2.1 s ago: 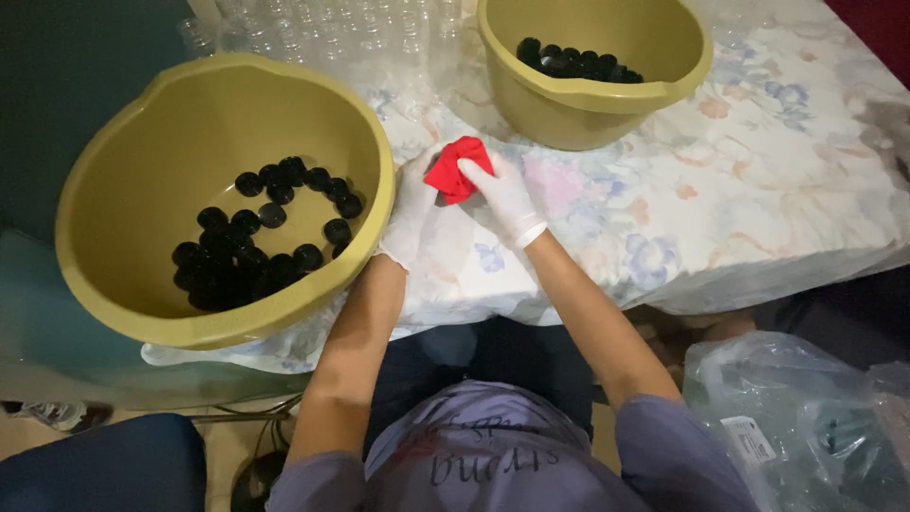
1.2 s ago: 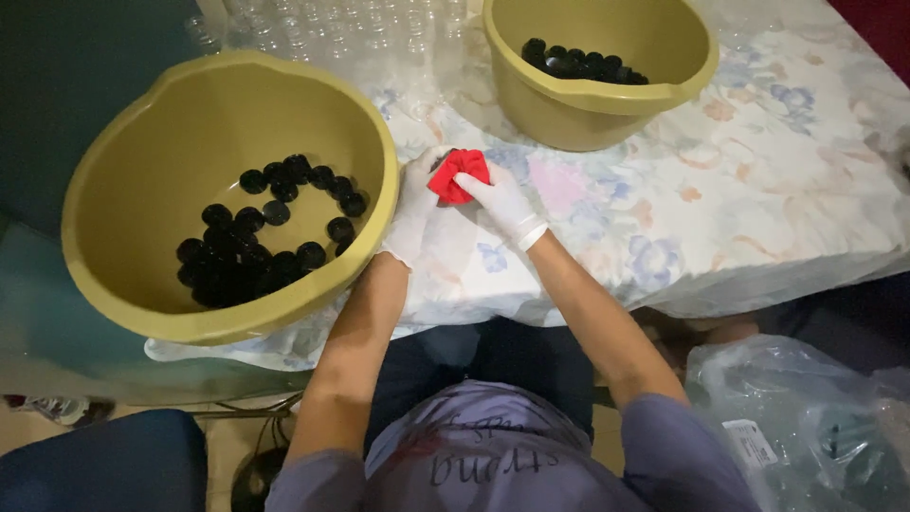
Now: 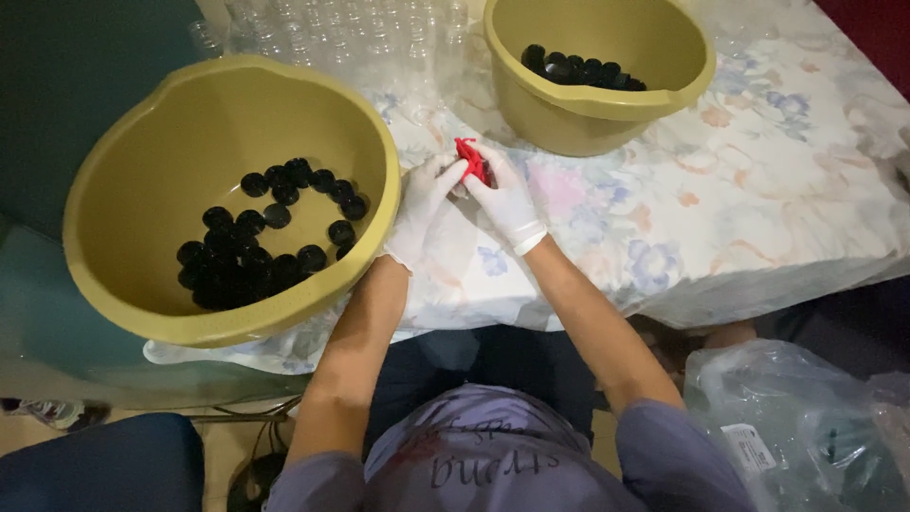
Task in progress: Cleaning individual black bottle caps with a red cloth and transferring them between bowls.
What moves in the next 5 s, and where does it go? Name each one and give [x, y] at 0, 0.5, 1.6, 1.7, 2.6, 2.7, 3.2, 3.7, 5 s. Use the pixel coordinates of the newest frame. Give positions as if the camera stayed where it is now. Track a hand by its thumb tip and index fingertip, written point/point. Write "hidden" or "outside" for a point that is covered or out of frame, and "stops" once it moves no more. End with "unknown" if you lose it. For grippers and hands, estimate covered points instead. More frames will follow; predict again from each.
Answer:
left hand: [468, 164]/[465, 164] [476, 172]/[468, 169] [467, 160]/[468, 158] [468, 163]/[469, 161] [474, 168]/[466, 134] [470, 163]/[466, 137] [470, 171]/[457, 128] [471, 166]/[465, 137] [475, 171]/[465, 132]
right hand: [459, 173]/[465, 145] [465, 174]/[463, 153] [480, 173]/[472, 152] stops

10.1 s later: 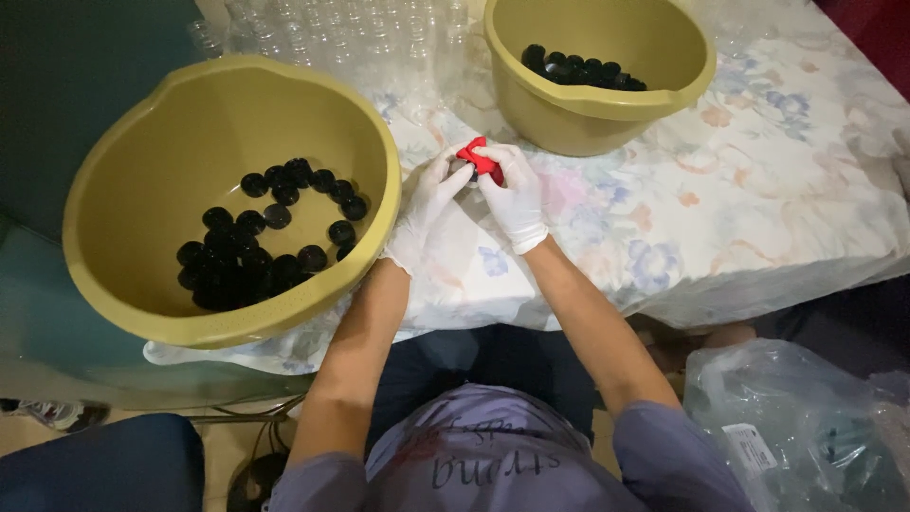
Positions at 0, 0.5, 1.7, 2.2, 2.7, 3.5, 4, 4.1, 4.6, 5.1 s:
left hand: [481, 166]/[479, 143] [484, 165]/[484, 152] [477, 175]/[467, 132] [474, 164]/[468, 135] [475, 167]/[464, 130] [478, 172]/[466, 139] [468, 160]/[471, 141] [469, 160]/[472, 143] [475, 164]/[463, 134] [476, 169]/[467, 134]

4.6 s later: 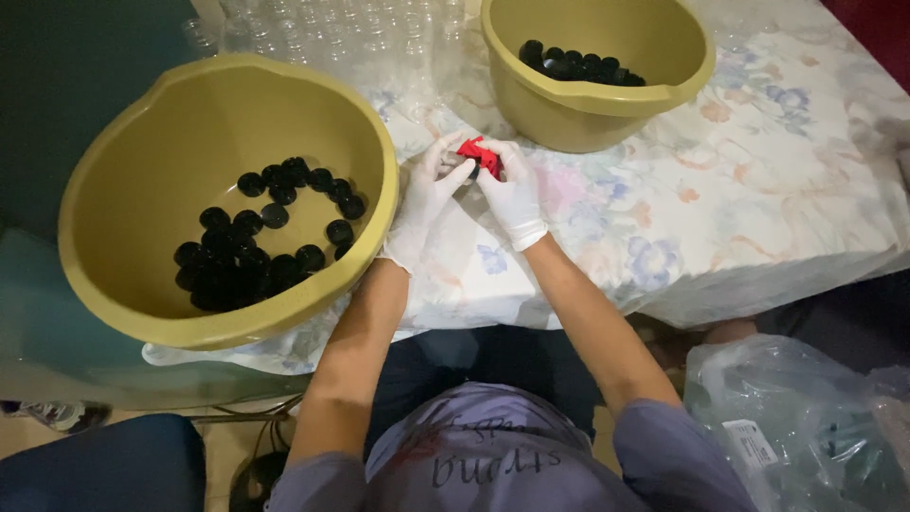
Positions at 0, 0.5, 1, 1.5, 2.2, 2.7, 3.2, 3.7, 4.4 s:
red cloth: [481, 156] [484, 156] [488, 151] [483, 156] [482, 158] [482, 162] [471, 164] [475, 179] [470, 183]
black bottle cap: [475, 169] [475, 168] [478, 163] [474, 172] [475, 172] [471, 160] [444, 147] [462, 150] [474, 140]
left hand: [473, 162]/[461, 131] [475, 167]/[465, 132] [476, 170]/[463, 127] [473, 162]/[468, 135] [474, 166]/[468, 133] [475, 170]/[455, 124] [438, 136]/[435, 113] [460, 152]/[453, 125] [447, 143]/[454, 124]
right hand: [477, 166]/[478, 147] [487, 166]/[482, 149] [484, 165]/[486, 143] [483, 169]/[478, 149] [483, 168]/[477, 151] [468, 162]/[474, 153] [462, 178]/[471, 141] [457, 174]/[461, 165] [474, 155]/[471, 150]

